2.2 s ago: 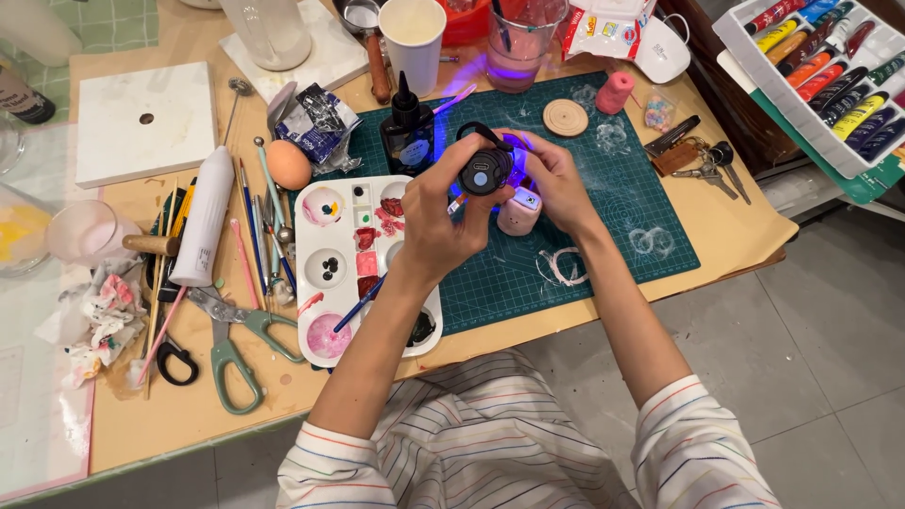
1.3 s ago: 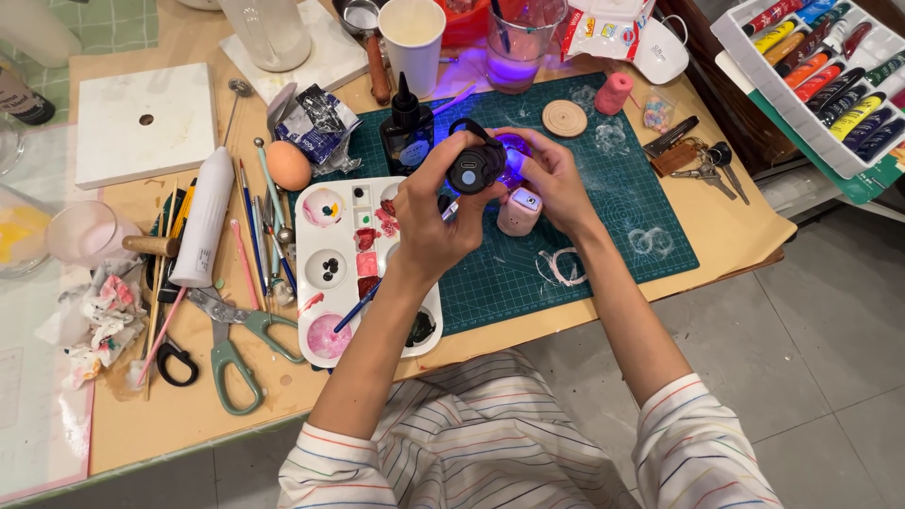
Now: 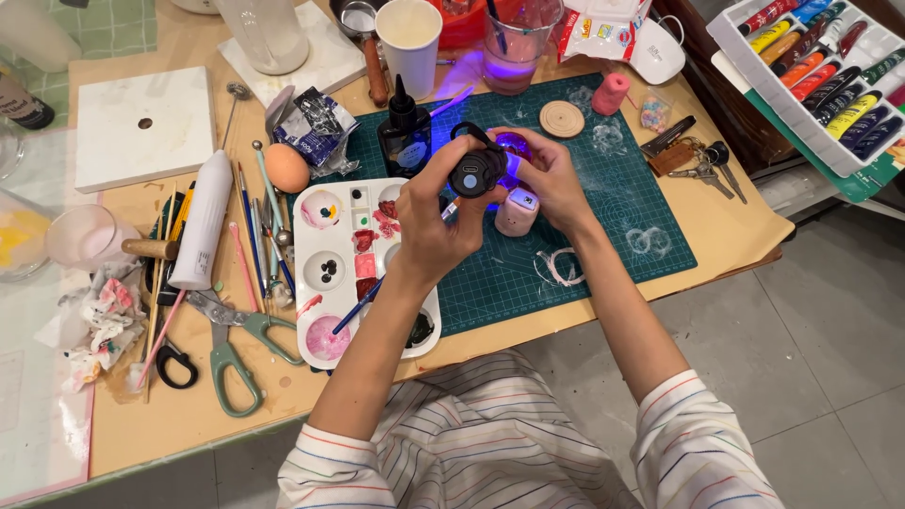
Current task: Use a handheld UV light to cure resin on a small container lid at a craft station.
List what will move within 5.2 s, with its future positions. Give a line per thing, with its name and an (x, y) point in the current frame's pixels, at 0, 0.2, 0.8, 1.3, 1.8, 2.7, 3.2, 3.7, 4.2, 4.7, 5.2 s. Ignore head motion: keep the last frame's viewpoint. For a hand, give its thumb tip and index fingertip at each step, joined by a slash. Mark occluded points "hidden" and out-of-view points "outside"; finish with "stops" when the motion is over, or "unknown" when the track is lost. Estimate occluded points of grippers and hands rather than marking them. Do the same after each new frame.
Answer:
right hand: (502, 160)/(493, 132) (503, 158)/(494, 133) (504, 156)/(493, 132) (505, 156)/(494, 132) (498, 169)/(492, 132) (514, 145)/(496, 131) (514, 143)/(495, 131) (515, 142)/(496, 134) (518, 139)/(496, 132) (496, 177)/(493, 134) (499, 172)/(497, 135)

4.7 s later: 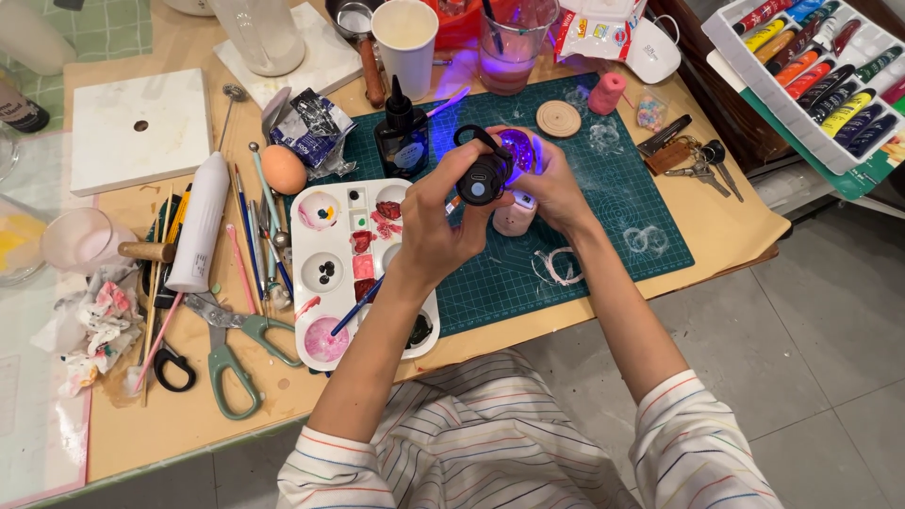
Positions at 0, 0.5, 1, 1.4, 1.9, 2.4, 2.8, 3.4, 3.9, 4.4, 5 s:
black UV flashlight: (484, 178) (482, 175) (480, 160) (495, 139) (647, 110) (650, 98) (570, 122) (532, 116) (534, 84) (505, 99) (572, 59)
small round container with red resin lid: (515, 154) (514, 153) (517, 150) (524, 156) (524, 159) (525, 162) (526, 164) (527, 139) (509, 153) (519, 153) (520, 163)
blue paintbrush: (359, 305) (359, 305) (359, 305) (460, 270) (520, 305) (524, 338) (612, 326) stops
left hand: (510, 190)/(466, 152) (508, 190)/(462, 149) (498, 174)/(449, 134) (504, 158)/(472, 101) (645, 146)/(684, 53) (652, 130)/(678, 41) (577, 141)/(562, 83) (549, 126)/(504, 67) (550, 99)/(512, 45) (521, 111)/(475, 61) (591, 78)/(568, 7)
right hand: (495, 177)/(491, 134) (497, 172)/(495, 135) (504, 170)/(495, 133) (505, 170)/(496, 139) (524, 162)/(513, 141) (524, 154)/(516, 137) (531, 140)/(513, 121) (546, 111)/(506, 109) (529, 123)/(506, 129) (527, 126)/(506, 128) (530, 134)/(512, 138)

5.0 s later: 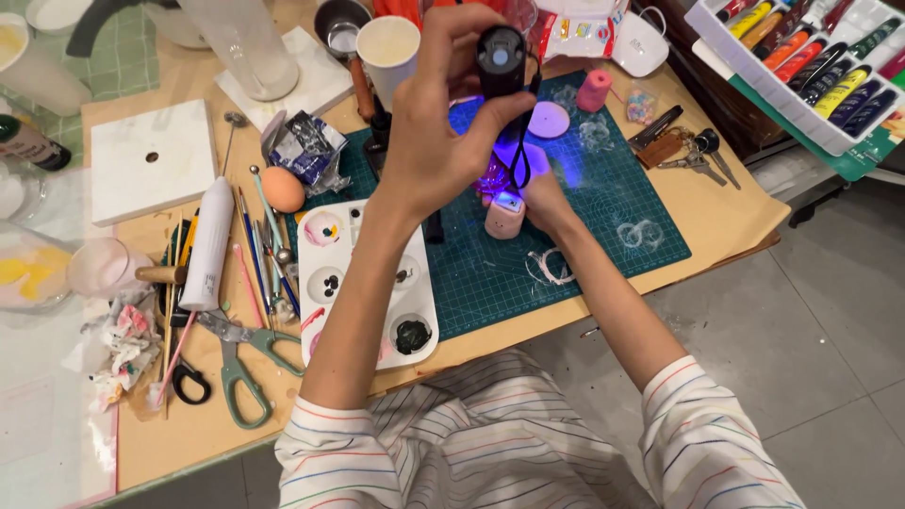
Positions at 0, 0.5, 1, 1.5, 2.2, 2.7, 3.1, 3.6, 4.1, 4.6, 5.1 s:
black UV flashlight: (503, 82) (517, 128) (526, 128) (508, 110) (495, 108) (477, 99) (484, 104) (490, 107) stops
left hand: (528, 98)/(489, 35) (522, 154)/(522, 77) (538, 159)/(534, 87) (530, 129)/(505, 59) (523, 117)/(483, 57) (503, 108)/(470, 43) (510, 116)/(478, 49) (517, 124)/(486, 57) stops
right hand: (502, 147)/(484, 152) (525, 141)/(494, 145) (530, 139)/(495, 138) (534, 134)/(489, 142) (535, 133)/(487, 152) (528, 139)/(487, 150) stops

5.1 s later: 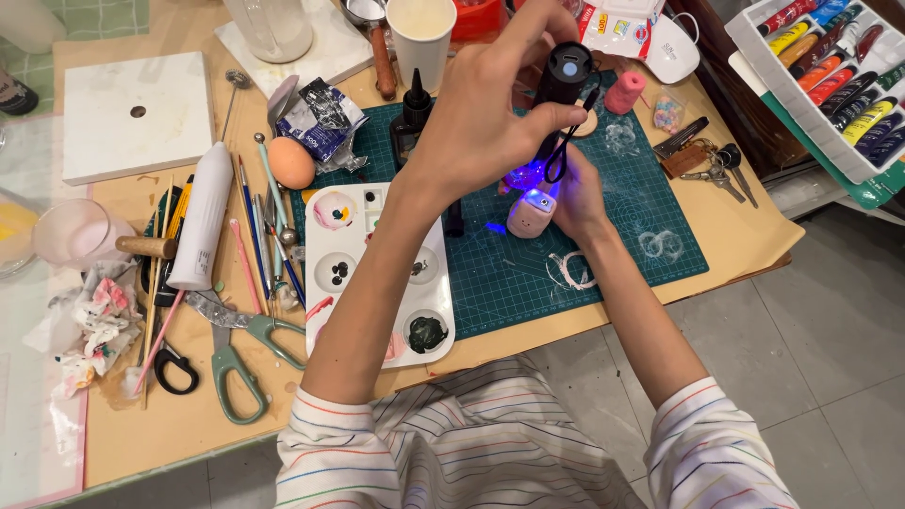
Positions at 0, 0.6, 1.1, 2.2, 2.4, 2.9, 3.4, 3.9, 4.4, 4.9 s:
black UV flashlight: (559, 91) (605, 144) (600, 139) (574, 115) (572, 111) (579, 115) (596, 122) (598, 131) (568, 122) (564, 122)
black bottle cap: (452, 218) hidden hidden hidden hidden hidden hidden hidden hidden (401, 63)
left hand: (580, 114)/(566, 38) (605, 169)/(635, 100) (597, 162)/(622, 99) (583, 133)/(590, 68) (582, 134)/(585, 68) (591, 134)/(602, 64) (603, 149)/(620, 79) (603, 161)/(617, 88) (461, 223)/(462, 185) (402, 83)/(388, 45)
right hand: (560, 135)/(522, 139) (559, 139)/(536, 131) (565, 138)/(535, 137) (571, 142)/(543, 143) (549, 165)/(530, 152) (534, 169)/(530, 141) (533, 155)/(523, 129) (531, 167)/(524, 139) (527, 175)/(517, 140) (525, 177)/(512, 143)

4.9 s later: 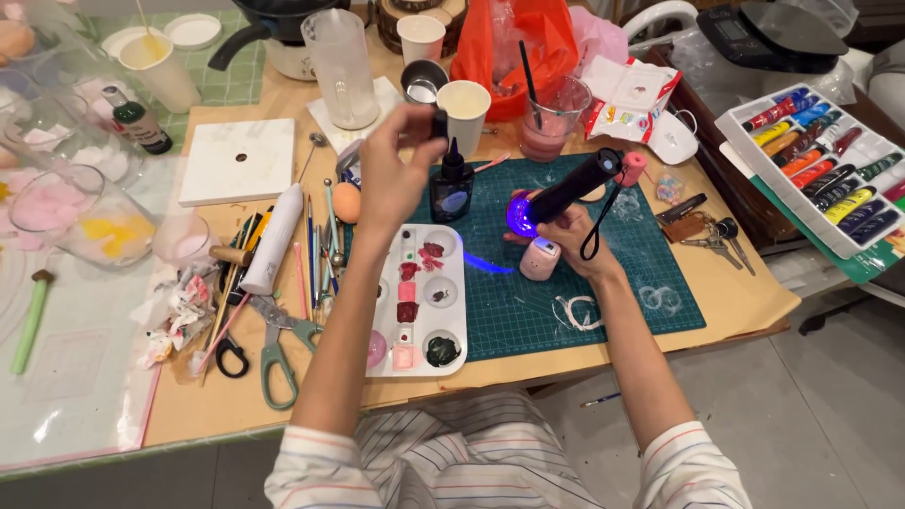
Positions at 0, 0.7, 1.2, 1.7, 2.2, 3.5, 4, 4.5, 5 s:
black resin bottle: (451, 189) (451, 189) (456, 188) (435, 162) (443, 167) stops
black bottle cap: (438, 123) (455, 137) (460, 135) (424, 110) (438, 115) (433, 116) (435, 114) (435, 114) (439, 120)
left hand: (440, 144)/(433, 117) (467, 149)/(455, 130) (460, 151)/(460, 136) (436, 126)/(425, 120) (439, 131)/(425, 110) (443, 130)/(425, 119) (439, 130)/(430, 119) (436, 132)/(430, 120) (445, 134)/(428, 117)

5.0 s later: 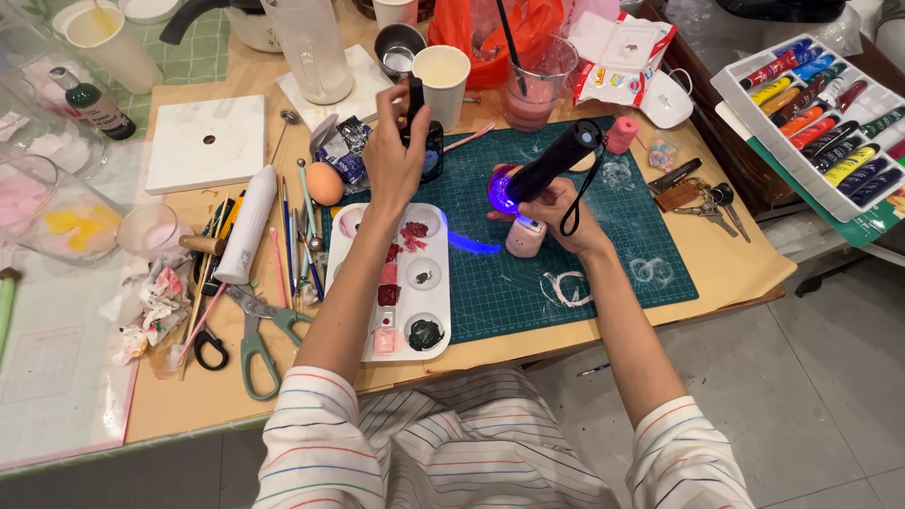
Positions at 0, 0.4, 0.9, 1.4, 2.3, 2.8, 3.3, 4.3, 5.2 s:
black UV flashlight: (552, 163) (551, 163) (551, 163) (551, 164) (538, 156) (495, 143) (535, 101) (535, 83) (512, 132)
small round container with red resin lid: (508, 191) (507, 191) (507, 191) (507, 190) (525, 200) (529, 188) (519, 189) (519, 187) (525, 197)
black resin bottle: (427, 148) (426, 149) (428, 141) (436, 133) (427, 118) stops
black bottle cap: (416, 93) (415, 94) (413, 90) (428, 81) (427, 65) stops
left hand: (424, 108)/(404, 90) (420, 108)/(406, 92) (419, 103)/(404, 80) (433, 97)/(416, 79) (542, 187)/(538, 140) (514, 167)/(508, 130) (544, 136)/(539, 79) (547, 125)/(548, 64) (512, 172)/(517, 130)
right hand: (516, 210)/(513, 191) (515, 210)/(512, 191) (517, 209)/(510, 182) (517, 209)/(510, 185) (533, 205)/(528, 196) (565, 154)/(528, 154) (553, 172)/(523, 160) (553, 169)/(521, 164) (552, 172)/(532, 162)

